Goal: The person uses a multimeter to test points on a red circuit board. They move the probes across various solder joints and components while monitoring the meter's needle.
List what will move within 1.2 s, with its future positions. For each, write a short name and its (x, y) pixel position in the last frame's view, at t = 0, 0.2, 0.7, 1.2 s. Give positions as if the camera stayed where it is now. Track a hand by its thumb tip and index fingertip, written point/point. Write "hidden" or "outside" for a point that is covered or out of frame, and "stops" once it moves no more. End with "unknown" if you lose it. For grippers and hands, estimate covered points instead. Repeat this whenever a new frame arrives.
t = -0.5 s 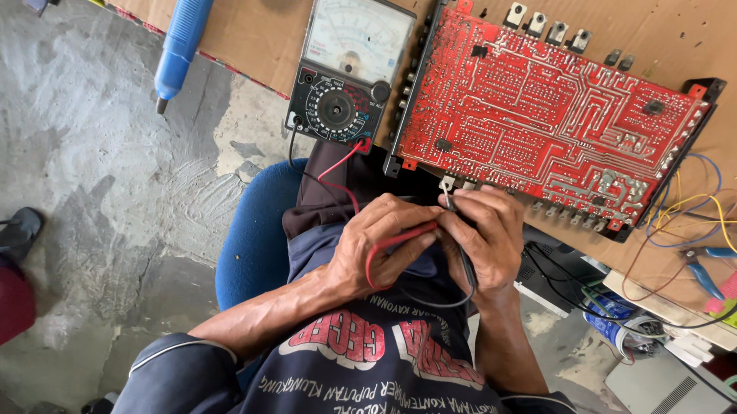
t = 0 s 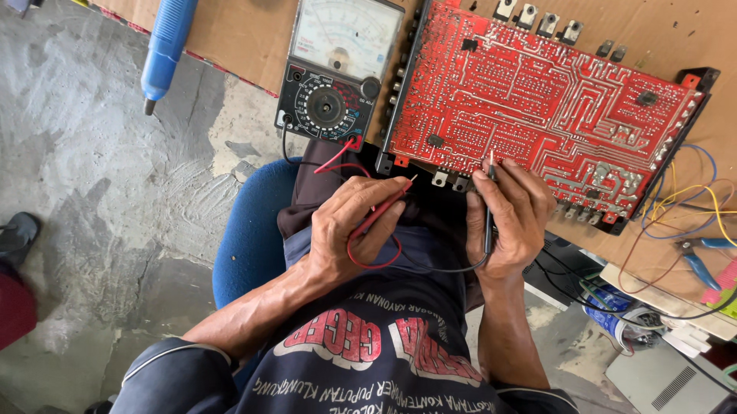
red multimeter probe: (382, 208) (409, 207) (414, 201) (413, 197)
black multimeter probe: (489, 209) (483, 225) (468, 218) (467, 213)
left hand: (404, 203)/(405, 184) (428, 204)/(432, 182) (437, 190)/(438, 172) (434, 186)/(441, 171)
right hand: (467, 193)/(474, 174) (465, 207)/(472, 184) (445, 196)/(458, 186) (447, 192)/(456, 182)

